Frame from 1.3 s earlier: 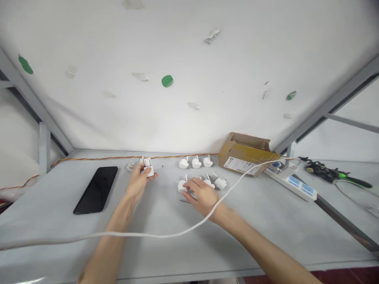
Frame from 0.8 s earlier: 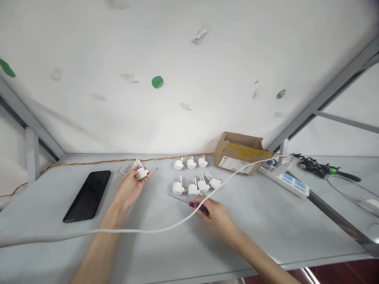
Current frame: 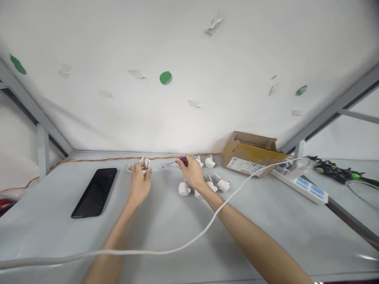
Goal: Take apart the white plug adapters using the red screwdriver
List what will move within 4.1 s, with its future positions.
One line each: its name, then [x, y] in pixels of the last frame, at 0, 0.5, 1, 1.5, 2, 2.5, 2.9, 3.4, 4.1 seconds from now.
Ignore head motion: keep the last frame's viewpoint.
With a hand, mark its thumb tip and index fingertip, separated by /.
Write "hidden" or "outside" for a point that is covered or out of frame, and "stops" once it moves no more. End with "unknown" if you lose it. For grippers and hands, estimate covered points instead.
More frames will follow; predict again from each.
white plug adapter: [145, 166] [145, 171] [150, 175] [151, 177] [154, 177] [163, 181] [175, 189] [171, 194] [168, 191]
red screwdriver: [179, 160] [181, 162] [180, 168] [177, 173] [175, 179] [193, 193] [201, 202] [196, 203] [191, 199]
left hand: [150, 168]/[146, 164] [147, 166]/[151, 166] [151, 169]/[158, 170] [152, 170]/[160, 173] [155, 171]/[163, 173] [170, 178]/[166, 176] [180, 187]/[174, 185] [170, 188]/[169, 193] [171, 184]/[169, 192]
right hand: [178, 159]/[177, 160] [182, 159]/[180, 162] [182, 167]/[179, 166] [179, 172]/[177, 171] [175, 181]/[174, 178] [195, 196]/[194, 191] [202, 204]/[199, 203] [197, 201]/[196, 203] [194, 201]/[195, 200]

